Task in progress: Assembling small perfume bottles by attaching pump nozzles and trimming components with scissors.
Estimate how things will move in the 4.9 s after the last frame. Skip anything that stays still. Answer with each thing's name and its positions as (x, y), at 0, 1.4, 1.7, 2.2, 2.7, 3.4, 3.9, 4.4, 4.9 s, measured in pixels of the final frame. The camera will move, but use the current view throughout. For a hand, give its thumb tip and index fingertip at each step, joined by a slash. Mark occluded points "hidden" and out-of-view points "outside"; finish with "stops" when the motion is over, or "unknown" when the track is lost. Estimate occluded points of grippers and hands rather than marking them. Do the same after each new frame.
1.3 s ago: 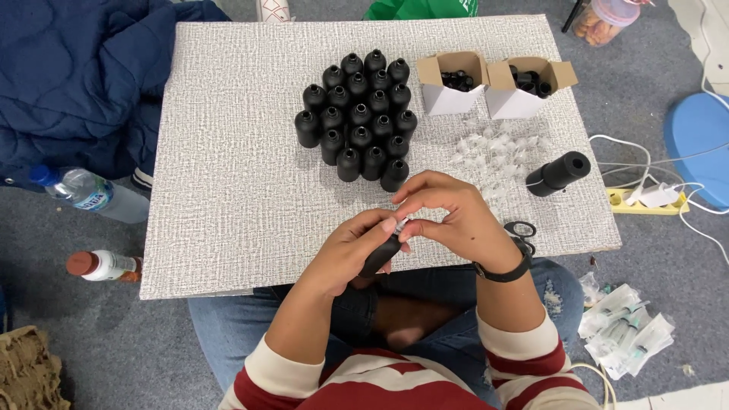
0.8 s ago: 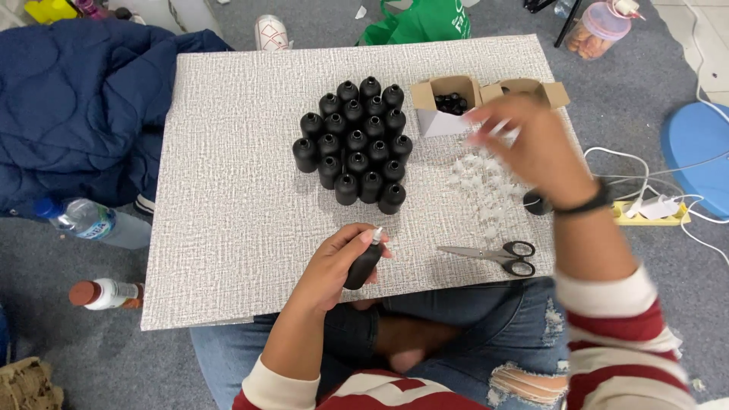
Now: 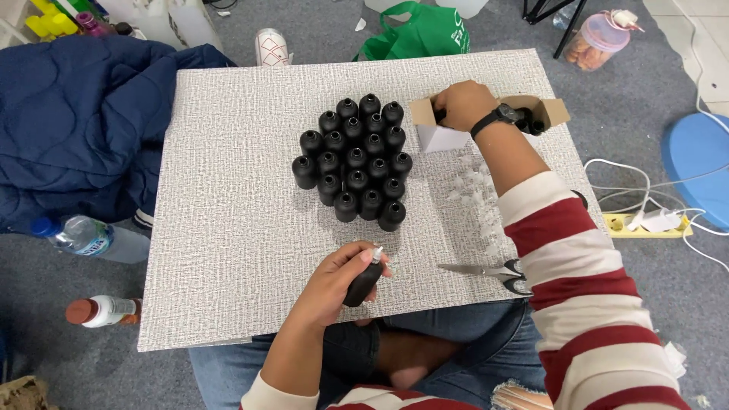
black perfume bottle with pump nozzle: (363, 281) (354, 278) (349, 280) stops
small black spray button: hidden (455, 184) (433, 220) (414, 234) stops
left hand: (368, 254)/(383, 258) (353, 247)/(369, 254) (349, 249)/(364, 256) (345, 249)/(360, 256) (344, 251)/(362, 255) (341, 252)/(358, 253) (344, 253)/(361, 256) stops
right hand: (448, 123)/(439, 111) (464, 178)/(454, 172) (442, 223)/(434, 209) (422, 237)/(416, 222) (457, 113)/(448, 105) (458, 112)/(449, 111) (450, 121)/(445, 126) (456, 126)/(447, 121) (447, 119)/(449, 122)

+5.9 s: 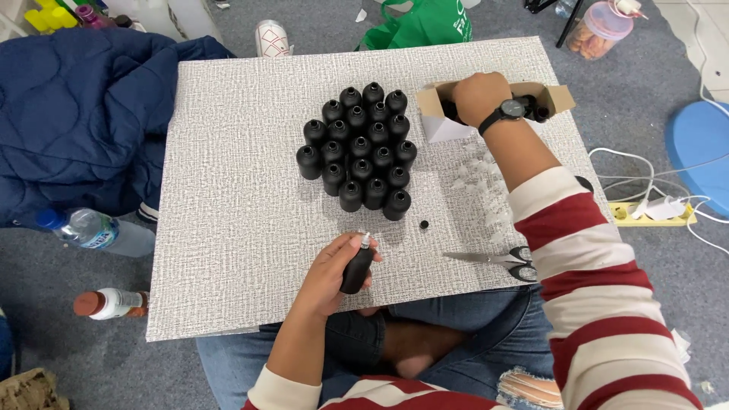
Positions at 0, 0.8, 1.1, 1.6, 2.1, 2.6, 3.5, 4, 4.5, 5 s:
black perfume bottle with pump nozzle: (358, 269) (356, 268) (357, 268) (356, 262) (370, 259) (372, 276) (379, 291) (378, 296) (371, 274) (360, 273)
black bottle collar: hidden (458, 105) (466, 105) (466, 97) (476, 215) (450, 260) (406, 252) (405, 259) (412, 254) (408, 262)
left hand: (356, 240)/(373, 242) (354, 241)/(371, 242) (356, 239)/(372, 242) (354, 233)/(372, 235) (370, 224)/(388, 231) (370, 241)/(392, 246) (382, 253)/(403, 257) (381, 257)/(401, 258) (387, 295)/(386, 256) (383, 290)/(382, 255)
right hand: (465, 98)/(471, 102) (470, 111)/(463, 103) (466, 118)/(473, 105) (469, 101)/(462, 88) (489, 226)/(477, 198) (450, 271)/(465, 276) (418, 252)/(413, 233) (413, 261)/(407, 243) (421, 260)/(418, 242) (413, 266)/(412, 254)

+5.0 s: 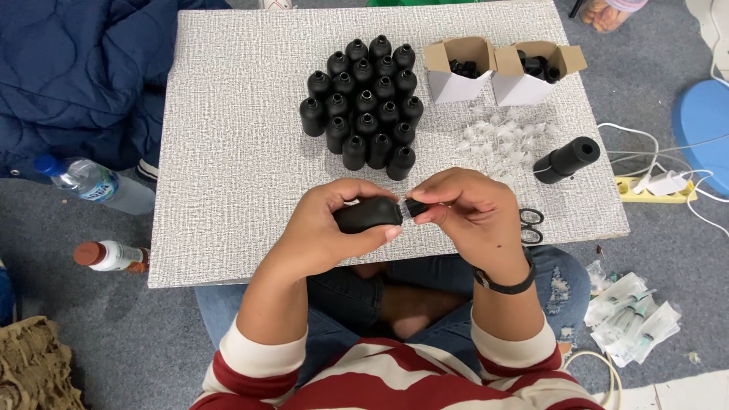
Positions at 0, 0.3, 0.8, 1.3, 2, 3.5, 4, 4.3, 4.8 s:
black perfume bottle with pump nozzle: (368, 215) (366, 217) (370, 210) (369, 212) (349, 197) (358, 201) (359, 216) stops
black bottle collar: (416, 207) (410, 210) (410, 205) (404, 199) (383, 181) (405, 204) (402, 221) stops
black cylindrical pressing tool: (567, 159) (567, 159) (567, 159) (567, 159) (655, 139) (452, 206) (447, 222) (454, 224) (454, 224)
left hand: (390, 231)/(390, 199) (385, 230)/(387, 204) (386, 225)/(389, 204) (383, 223)/(387, 198) (359, 216)/(362, 178) (376, 211)/(361, 186) (377, 200)/(358, 198) (374, 190)/(363, 203) (371, 197)/(354, 204)
right hand: (421, 212)/(421, 198) (416, 211)/(414, 203) (414, 208)/(413, 196) (495, 165)/(529, 113) (716, 156)/(673, 143) (442, 240)/(457, 188) (425, 256)/(438, 180) (433, 255)/(444, 192) (432, 263)/(444, 196)

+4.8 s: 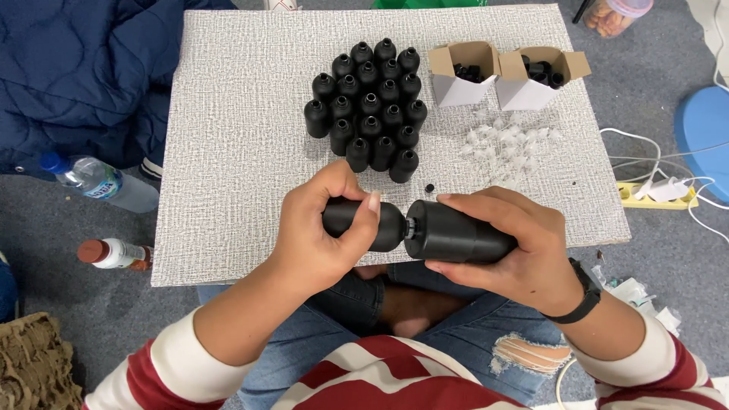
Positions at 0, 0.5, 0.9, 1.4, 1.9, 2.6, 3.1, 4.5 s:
black perfume bottle with pump nozzle: (362, 223) (364, 219) (365, 215) (364, 218) (365, 221) (367, 212) (367, 212) (392, 219)
black bottle collar: (410, 228) (408, 224) (408, 219) (406, 223) (404, 226) (405, 220) (407, 211) (430, 220)
black cylindrical pressing tool: (459, 233) (455, 228) (451, 223) (447, 226) (445, 226) (441, 226) (459, 208) (462, 219)
left hand: (374, 204)/(357, 211) (374, 201)/(355, 208) (375, 196)/(356, 205) (374, 199)/(355, 207) (376, 206)/(358, 209) (386, 204)/(363, 200) (364, 229)/(367, 196) (406, 249)/(392, 209)
right hand: (435, 270)/(447, 203) (434, 267)/(442, 199) (433, 263)/(441, 197) (430, 264)/(435, 200) (440, 265)/(428, 208) (446, 234)/(424, 205) (469, 230)/(453, 187) (456, 247)/(451, 187)

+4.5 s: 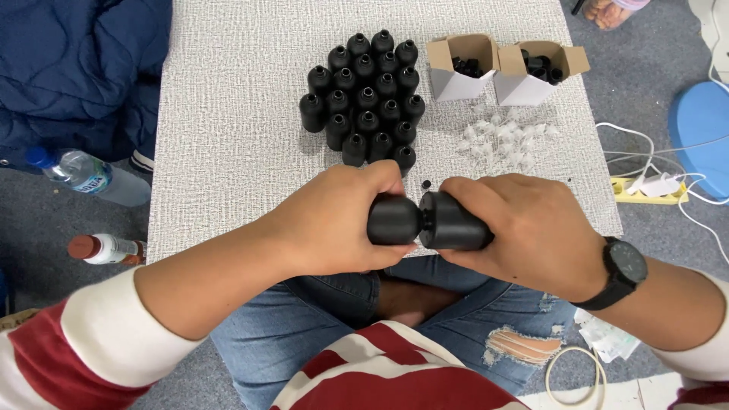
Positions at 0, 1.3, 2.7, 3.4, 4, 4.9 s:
black perfume bottle with pump nozzle: (387, 219) (389, 218) (382, 213) (387, 224) (389, 230) (341, 221)
black bottle collar: (426, 220) (421, 218) (427, 213) (429, 221) (424, 229) (386, 197)
black cylindrical pressing tool: (460, 221) (452, 220) (466, 212) (457, 222) (459, 232) (504, 197)
left hand: (401, 250)/(387, 208) (393, 247)/(390, 204) (398, 251)/(380, 199) (399, 258)/(385, 204) (393, 262)/(388, 213) (350, 224)/(364, 209)
right hand: (451, 247)/(447, 186) (438, 256)/(437, 199) (473, 238)/(452, 172) (453, 240)/(448, 184) (457, 263)/(438, 197) (508, 242)/(495, 197)

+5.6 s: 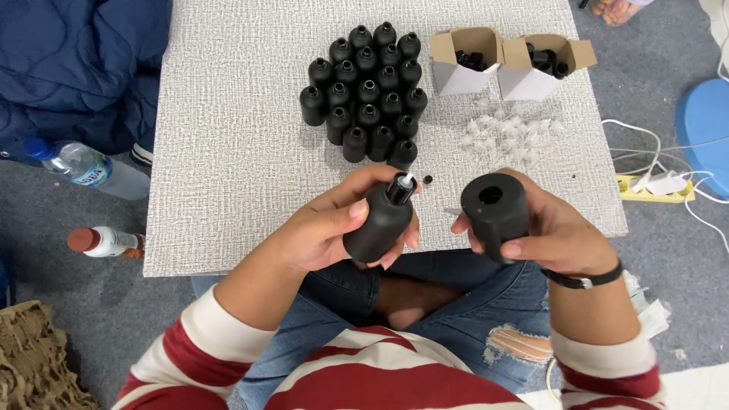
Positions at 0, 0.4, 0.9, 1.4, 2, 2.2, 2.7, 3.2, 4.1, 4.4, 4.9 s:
black perfume bottle with pump nozzle: (378, 223) (361, 219) (334, 214) (345, 218) (384, 227) (388, 239) (388, 251) (345, 212) (368, 197) (366, 202) (372, 200)
black bottle collar: (401, 188) (377, 187) (339, 179) (348, 183) (409, 192) (416, 205) (416, 213) (363, 177) (412, 193) stops
black cylindrical pressing tool: (497, 215) (512, 193) (601, 155) (593, 164) (593, 164) (593, 164) (593, 164) (593, 164) (501, 191) (479, 196) (466, 191)
left hand: (362, 205)/(405, 182) (352, 208)/(381, 184) (320, 197)/(350, 182) (330, 202)/(363, 183) (374, 204)/(398, 196) (377, 208)/(408, 215) (375, 224)/(418, 251) (345, 219)/(352, 193) (377, 210)/(375, 173) (379, 218)/(373, 179) (386, 216)/(377, 179)
right hand: (504, 251)/(477, 192) (495, 235)/(491, 182) (568, 159)/(608, 135) (557, 160)/(620, 117) (416, 199)/(395, 181) (423, 209)/(403, 201) (437, 214)/(403, 202) (567, 149)/(638, 122) (525, 200)/(540, 154) (497, 201)/(510, 158) (482, 190)/(493, 158)

